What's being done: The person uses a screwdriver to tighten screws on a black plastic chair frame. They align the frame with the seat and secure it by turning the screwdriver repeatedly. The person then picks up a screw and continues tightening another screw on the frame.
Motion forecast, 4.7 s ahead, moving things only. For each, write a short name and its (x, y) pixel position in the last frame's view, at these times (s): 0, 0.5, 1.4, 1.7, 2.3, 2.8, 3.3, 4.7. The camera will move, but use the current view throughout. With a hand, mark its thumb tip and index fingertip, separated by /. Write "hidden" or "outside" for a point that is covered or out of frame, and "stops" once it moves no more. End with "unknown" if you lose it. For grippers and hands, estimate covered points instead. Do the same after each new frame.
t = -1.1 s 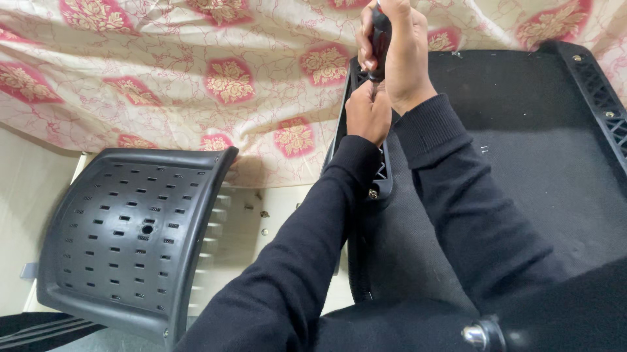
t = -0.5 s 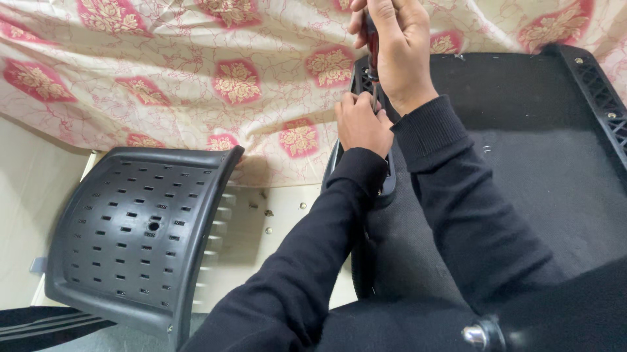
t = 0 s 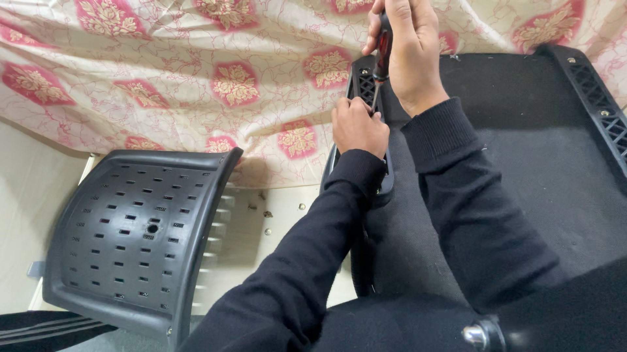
right hand: outside/(379, 14) outside/(385, 15) outside/(368, 11) (393, 4)/(378, 8) (392, 13)/(399, 3) (374, 36)/(392, 19) (367, 42)/(380, 10) (369, 36)/outside

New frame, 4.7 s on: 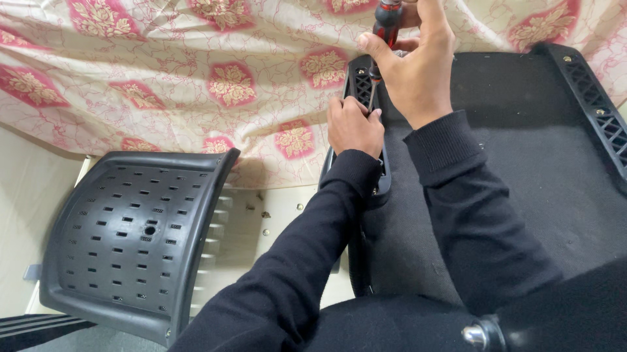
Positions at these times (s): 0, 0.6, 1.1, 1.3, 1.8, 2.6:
left hand: (378, 112)/(365, 116) (397, 123)/(347, 126) (397, 130)/(365, 143) (396, 130)/(363, 142) (397, 129)/(360, 139) (392, 127)/(358, 138)
right hand: (363, 36)/(389, 0) (364, 38)/(381, 3) (373, 38)/(379, 4) (367, 44)/(379, 5) (373, 36)/outside (379, 35)/outside

